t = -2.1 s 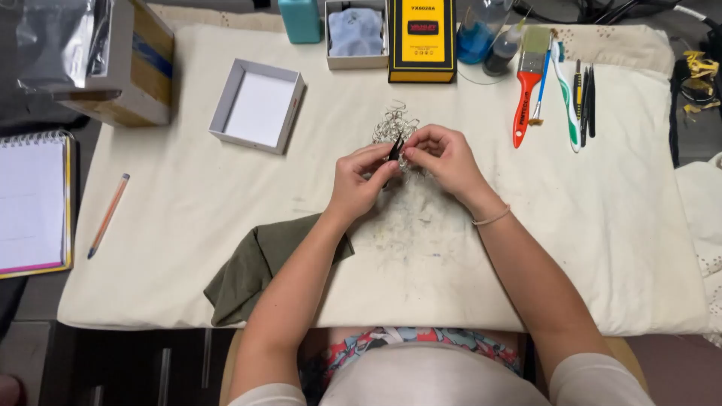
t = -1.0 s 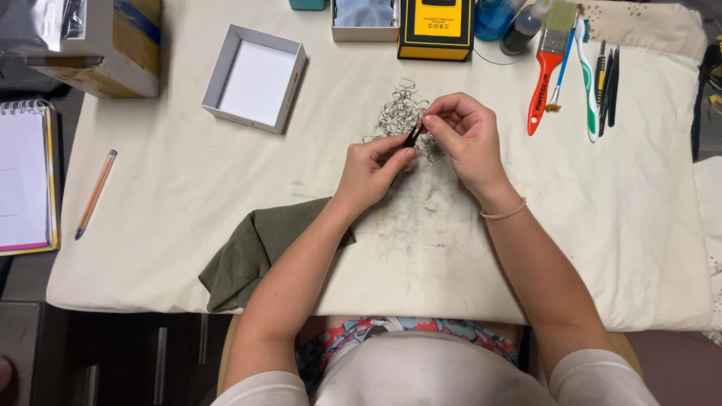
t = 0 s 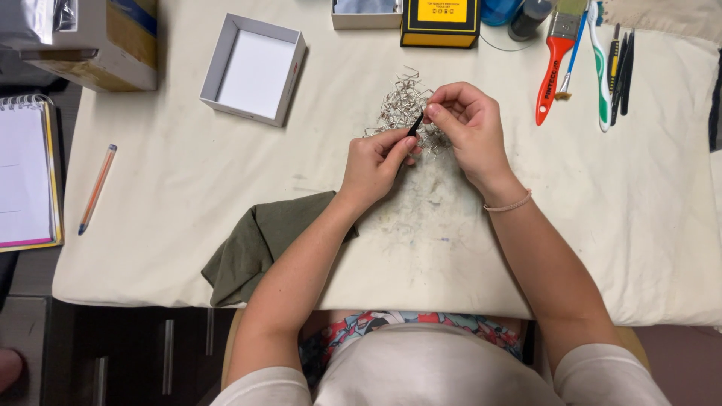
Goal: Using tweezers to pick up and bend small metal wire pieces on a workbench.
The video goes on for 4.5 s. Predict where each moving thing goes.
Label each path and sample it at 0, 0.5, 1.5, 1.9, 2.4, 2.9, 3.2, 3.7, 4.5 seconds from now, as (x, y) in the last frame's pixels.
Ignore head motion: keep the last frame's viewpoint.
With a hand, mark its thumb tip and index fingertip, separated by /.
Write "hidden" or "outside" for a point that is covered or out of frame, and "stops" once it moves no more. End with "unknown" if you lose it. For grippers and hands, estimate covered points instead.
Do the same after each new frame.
black curved tweezers: (411, 133) (411, 133) (406, 129) (398, 124) (407, 133) (409, 135) (409, 135) (373, 116) (272, 90)
small wire-lead component: (425, 111) (426, 110) (420, 110) (415, 108) (420, 121) (420, 125) (419, 125) (371, 85) (253, 59)
left hand: (411, 139)/(418, 133) (411, 139)/(418, 132) (405, 136)/(412, 136) (398, 130)/(403, 138) (406, 140)/(407, 137) (407, 142)/(411, 139) (405, 143)/(410, 136) (376, 112)/(382, 107) (259, 79)/(273, 74)
right hand: (428, 106)/(432, 100) (431, 105)/(435, 95) (425, 111)/(424, 116) (425, 113)/(424, 120) (419, 122)/(417, 116) (421, 123)/(413, 117) (422, 122)/(411, 117) (440, 97)/(460, 52) (424, 129)/(426, 117)

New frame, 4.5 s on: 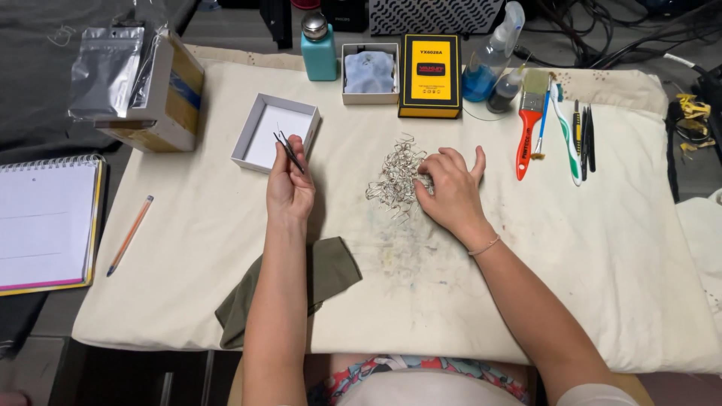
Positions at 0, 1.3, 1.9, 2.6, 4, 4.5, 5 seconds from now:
black curved tweezers: (290, 152) (399, 185) (405, 185) (405, 187) (400, 185) (396, 183) (402, 191)
small wire-lead component: hidden (428, 155) (418, 167) (418, 168) (412, 172) (410, 170) (413, 183)
left hand: (280, 144)/(292, 140) (401, 189)/(400, 179) (407, 193)/(408, 183) (404, 194)/(409, 186) (397, 190)/(401, 183) (393, 189)/(393, 196) (398, 197)/(401, 193)
right hand: (419, 184)/(421, 174) (434, 157)/(434, 148) (423, 166)/(424, 160) (420, 166)/(421, 159) (415, 175)/(415, 177) (422, 194)/(426, 187) (415, 184)/(411, 181)

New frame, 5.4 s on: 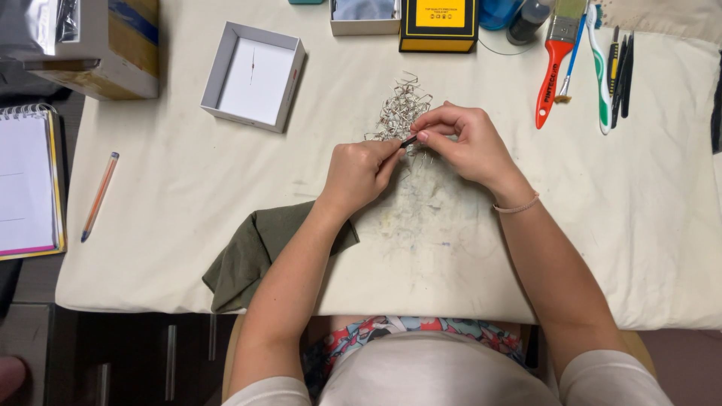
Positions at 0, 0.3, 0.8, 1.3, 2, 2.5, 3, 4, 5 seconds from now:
black curved tweezers: (404, 144) (405, 143) (335, 110) (276, 97) (331, 108) (375, 124) (391, 138) stops
small wire-lead component: (417, 135) (418, 134) (326, 77) (258, 72) (263, 56) stops
small wire-lead component: hidden hidden hidden hidden (431, 128) (429, 111) (409, 129) stops
left hand: (399, 151)/(405, 147) (401, 150)/(406, 144) (335, 103)/(339, 99) (266, 87)/(276, 83) (323, 94)/(335, 94) (379, 118)/(383, 112) (397, 136)/(398, 127) stops
right hand: (420, 136)/(412, 129) (421, 135)/(413, 127) (434, 129)/(426, 107) (430, 141)/(431, 122) (438, 131)/(437, 128) (434, 112)/(431, 109) (412, 132)/(412, 120) (418, 123)/(408, 123) (413, 131)/(406, 127)

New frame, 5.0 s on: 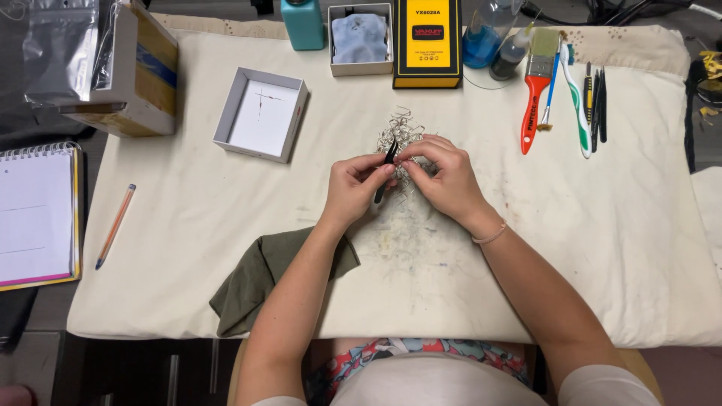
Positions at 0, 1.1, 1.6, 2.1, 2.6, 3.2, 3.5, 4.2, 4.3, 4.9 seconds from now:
small wire-lead component: (398, 161) (409, 152) (402, 158) (409, 149) (413, 152) (413, 151) (414, 153) (412, 154) stops
left hand: (394, 167)/(393, 156) (399, 170)/(399, 156) (399, 172)/(400, 158) (398, 172)/(398, 158) (404, 178)/(404, 163) (399, 176)/(400, 164) (401, 179)/(402, 168) (398, 176)/(400, 168) stops
right hand: (405, 161)/(398, 158) (412, 151)/(410, 139) (404, 160)/(408, 153) (414, 151)/(415, 145) (413, 152)/(413, 150) (419, 148)/(419, 146) (414, 151)/(413, 147) (412, 155)/(410, 153) (412, 154)/(411, 151) (410, 152)/(411, 146)

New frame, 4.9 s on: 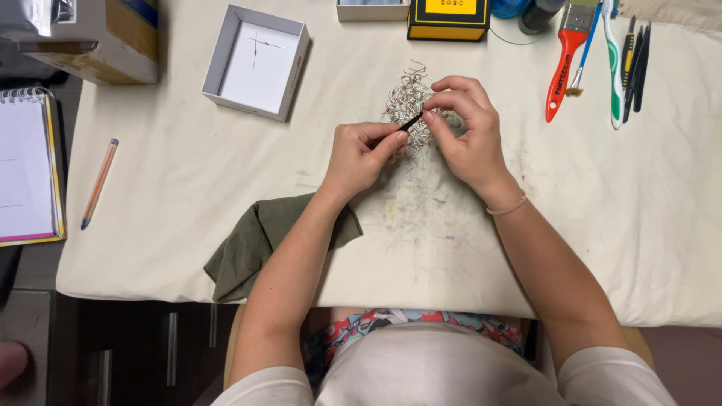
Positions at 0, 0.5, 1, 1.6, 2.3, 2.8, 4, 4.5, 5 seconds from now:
black curved tweezers: (405, 126) (404, 130) (402, 127) (393, 123) (405, 134) (402, 131) (260, 84) (316, 95) (335, 97)
small wire-lead component: (423, 112) (422, 117) (422, 116) (413, 108) (422, 125) (422, 120) hidden (247, 94) (247, 94)
left hand: (403, 134)/(406, 128) (403, 136)/(403, 152) (400, 133)/(399, 153) (393, 127)/(385, 152) (403, 141)/(407, 134) (402, 137)/(404, 129) (244, 66)/(259, 65) (314, 77)/(320, 77) (338, 85)/(341, 84)
right hand: (426, 110)/(428, 104) (429, 113)/(422, 110) (427, 120)/(425, 123) (434, 131)/(429, 111) (428, 128)/(417, 116) (426, 125)/(418, 105) (438, 136)/(433, 125) (439, 115)/(437, 110) (449, 102)/(442, 94)

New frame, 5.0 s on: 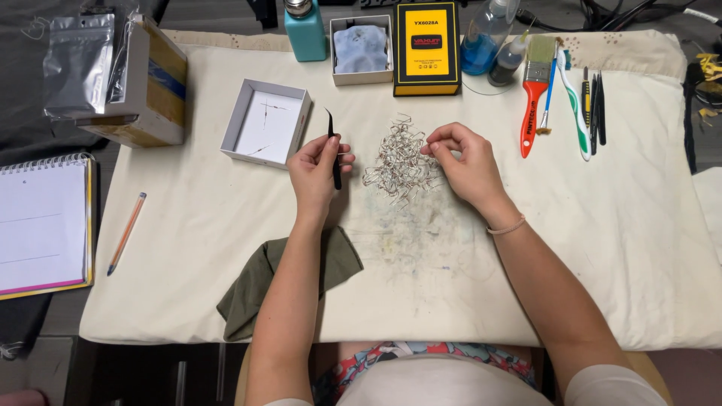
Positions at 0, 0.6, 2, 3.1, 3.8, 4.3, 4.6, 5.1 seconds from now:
black curved tweezers: (334, 149) (385, 180) (387, 174) (382, 162) (393, 176) (379, 174) (387, 170) (396, 172)
small wire-lead component: (429, 148) (403, 168) (420, 151) (397, 158) (408, 168) (395, 169) (407, 158) (414, 156)
left hand: (336, 139)/(339, 137) (394, 183)/(395, 170) (393, 176)/(394, 163) (387, 170)/(387, 158) (397, 185)/(400, 170) (388, 174)/(389, 161) (391, 176)/(392, 162) (401, 180)/(402, 167)
right hand: (432, 148)/(425, 142) (408, 173)/(398, 161) (424, 150)/(418, 147) (409, 171)/(394, 158) (411, 176)/(401, 155) (398, 170)/(397, 160) (407, 160)/(406, 155) (417, 152)/(417, 149)

